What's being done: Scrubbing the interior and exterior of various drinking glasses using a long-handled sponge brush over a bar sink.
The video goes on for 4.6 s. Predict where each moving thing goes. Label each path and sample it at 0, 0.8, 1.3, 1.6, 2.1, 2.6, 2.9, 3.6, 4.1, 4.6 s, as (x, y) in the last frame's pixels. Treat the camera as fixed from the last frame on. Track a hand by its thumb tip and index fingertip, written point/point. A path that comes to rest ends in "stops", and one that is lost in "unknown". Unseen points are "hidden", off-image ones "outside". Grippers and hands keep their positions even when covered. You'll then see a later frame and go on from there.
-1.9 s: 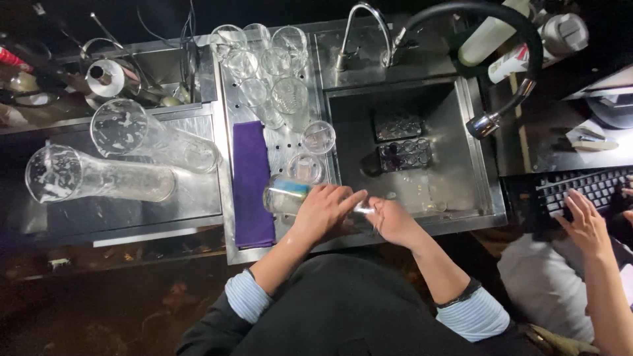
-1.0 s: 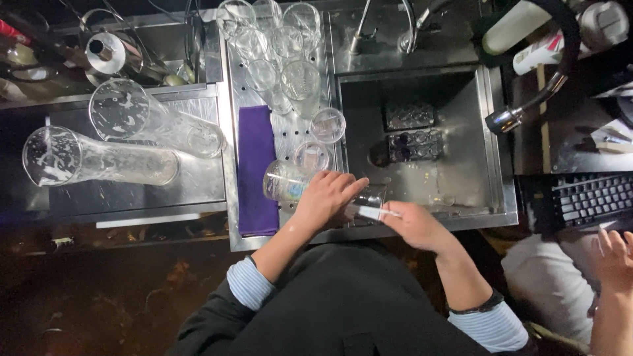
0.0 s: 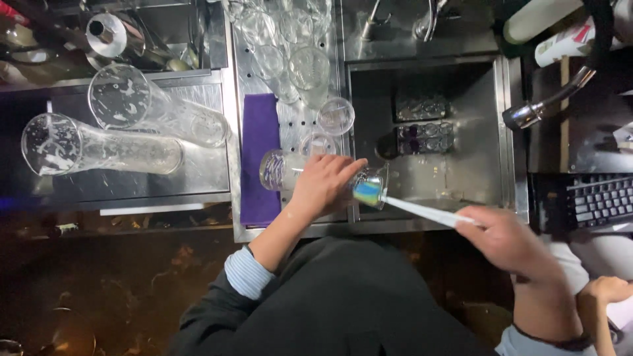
long-handled rainbow sponge brush: (420, 210) (440, 207) (455, 195) (478, 183) (440, 162) (351, 201) (346, 202) (349, 203) (342, 196) (348, 188)
tall flared glass pitcher: (322, 178) (317, 174) (315, 174) (315, 175) (332, 167) (290, 190) (284, 192) (294, 185) (290, 182) (292, 173)
left hand: (348, 188)/(362, 161) (346, 196)/(357, 154) (347, 201)/(352, 155) (345, 201)/(351, 157) (344, 191)/(323, 141) (308, 200)/(279, 171) (305, 194)/(270, 173) (321, 208)/(263, 165) (317, 210)/(255, 163) (312, 204)/(253, 160)
right hand: (459, 226)/(452, 224) (502, 229)/(493, 226) (518, 214)/(516, 206) (555, 215)/(546, 212) (487, 206)/(478, 205) (386, 229)/(382, 239) (373, 230)/(376, 235) (378, 237)/(376, 248) (368, 235)/(370, 240) (373, 228)/(371, 239)

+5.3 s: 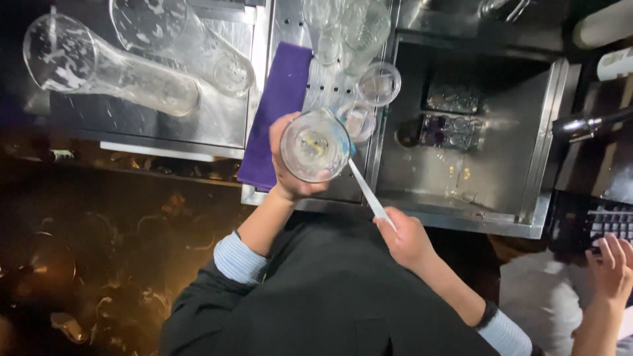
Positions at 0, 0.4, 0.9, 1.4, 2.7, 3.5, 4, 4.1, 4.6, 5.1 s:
long-handled rainbow sponge brush: (360, 180) (364, 175) (350, 163) (338, 160) (344, 147) (344, 139) stops
tall flared glass pitcher: (314, 146) (315, 142) (175, 153) (52, 118) (58, 57) (58, 57) (58, 57) (55, 61) (43, 80) (0, 45)
tall flared glass pitcher: (109, 69) (109, 69) (109, 69) (109, 69) (119, 51) (39, 43) stops
tall flared glass pitcher: (188, 42) (188, 42) (188, 42) (188, 42) (188, 42) (175, 55) (134, 40) stops
left hand: (337, 177)/(291, 125) (335, 165)/(292, 126) (224, 130)/(189, 135) (113, 96)/(37, 133) (166, 68)/(98, 56) (216, 65)/(166, 52) (109, 69)/(97, 82) (106, 71)/(91, 84) (115, 112)/(87, 128) (115, 103)/(69, 119)
right hand: (382, 220)/(376, 224) (384, 219)/(381, 223) (379, 205)/(373, 208) (371, 201)/(365, 205) (372, 188)/(368, 193) (373, 181)/(369, 184) (373, 175)/(370, 180) stops

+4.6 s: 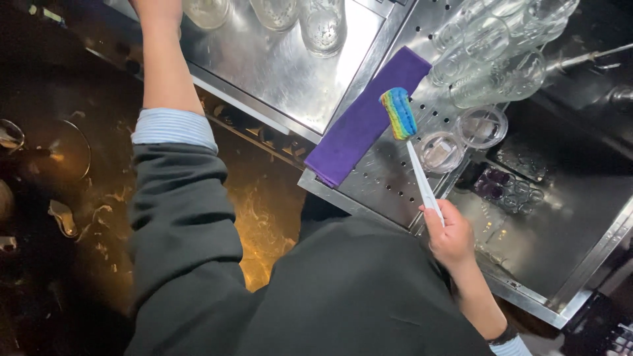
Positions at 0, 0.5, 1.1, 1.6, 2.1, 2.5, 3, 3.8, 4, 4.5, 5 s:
long-handled rainbow sponge brush: (414, 158) (421, 161) (419, 159) (420, 161) (417, 161) (416, 160) (412, 160) (417, 160) (420, 160) (501, 177) (519, 188)
tall flared glass pitcher: (203, 10) outside (209, 3) (173, 26) (152, 32) (200, 13) outside outside outside stops
left hand: (221, 53)/(188, 58) (228, 46)/(178, 44) outside (177, 16)/outside (135, 40)/outside (188, 5)/(140, 3) (214, 24)/outside (236, 23)/(220, 12) (269, 78)/(255, 59) (401, 157)/(405, 141) (479, 118)/(454, 80)
right hand: (429, 209)/(423, 210) (434, 211)/(427, 212) (433, 210)/(426, 210) (434, 212)/(426, 215) (431, 211)/(422, 213) (430, 211)/(422, 213) (428, 211)/(419, 212) (431, 209)/(421, 210) (433, 210)/(424, 209) (486, 232)/(473, 230) (504, 238)/(488, 236)

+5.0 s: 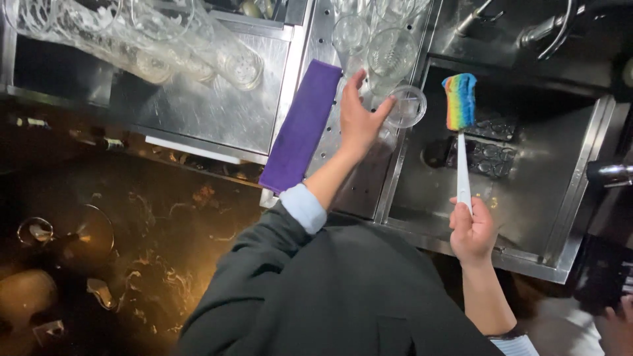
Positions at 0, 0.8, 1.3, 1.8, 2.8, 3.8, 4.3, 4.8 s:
long-handled rainbow sponge brush: (462, 150) (456, 145) (461, 165) (434, 179) (360, 172) (359, 187) (350, 176) (380, 187)
textured highball glass: (389, 61) (395, 65) (382, 128) (321, 153) (325, 168) (287, 149) (312, 160) (294, 151)
left hand: (393, 99)/(361, 72) (408, 83)/(369, 66) (389, 136)/(361, 100) (348, 156)/(351, 131) (310, 149)/(321, 134) (257, 135)/(279, 115) (292, 142)/(283, 110) (253, 136)/(286, 115)
right hand: (462, 202)/(450, 205) (460, 197)/(449, 199) (490, 215)/(488, 201) (489, 208)/(477, 201) (401, 194)/(395, 191) (409, 212)/(405, 225) (385, 202)/(386, 216) (427, 210)/(416, 220)

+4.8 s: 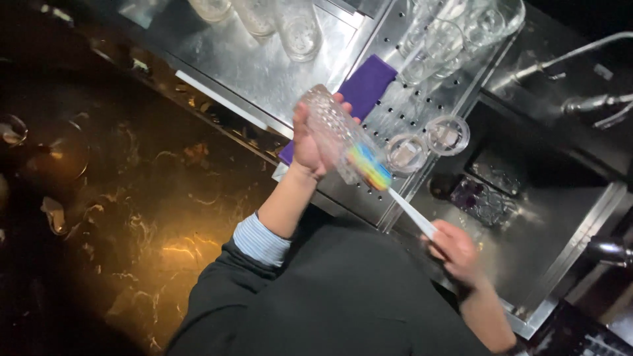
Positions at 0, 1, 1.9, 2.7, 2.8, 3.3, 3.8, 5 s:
long-handled rainbow sponge brush: (398, 198) (405, 151) (403, 160) (387, 187) (380, 199) (398, 158) (381, 187) (404, 158)
textured highball glass: (339, 133) (348, 167) (339, 170) stops
left hand: (301, 105)/(338, 97) (334, 129)/(366, 139) (333, 136)/(362, 147) (330, 134)/(359, 146) (326, 135)/(356, 145) (330, 132)/(361, 145) (323, 128)/(358, 143) (326, 133)/(358, 143)
right hand: (436, 233)/(422, 239) (433, 187)/(426, 190) (434, 191)/(433, 197) (426, 203)/(428, 209) (422, 207)/(422, 212) (428, 188)/(425, 195) (420, 203)/(421, 208) (435, 188)/(431, 194)

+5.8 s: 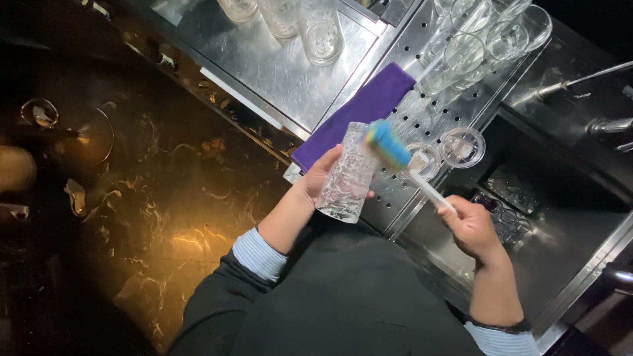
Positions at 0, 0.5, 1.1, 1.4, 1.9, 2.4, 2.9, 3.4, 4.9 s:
long-handled rainbow sponge brush: (415, 177) (408, 179) (438, 170) (457, 167) (503, 167) (499, 169) (426, 192) (408, 201) (377, 196)
textured highball glass: (349, 173) (339, 144) (352, 41) (347, 34) stops
smooth clear drinking glass: (453, 63) (453, 63) (453, 63) (453, 63) (450, 65) (423, 115) (380, 153) (393, 182) (331, 146)
left hand: (338, 143)/(372, 152) (326, 127)/(359, 133) (328, 50)/(366, 48) (357, 76)/(376, 83) (441, 94)/(429, 67) (425, 148)/(412, 99) (357, 141)/(363, 126) (375, 184)/(370, 137) (287, 126)/(324, 115)
right hand: (438, 209)/(435, 216) (436, 204)/(434, 212) (459, 205)/(453, 210) (473, 206)/(467, 209) (499, 208)/(486, 215) (495, 208)/(480, 217) (463, 220)/(465, 227) (447, 227)/(444, 234) (409, 218)/(407, 221)

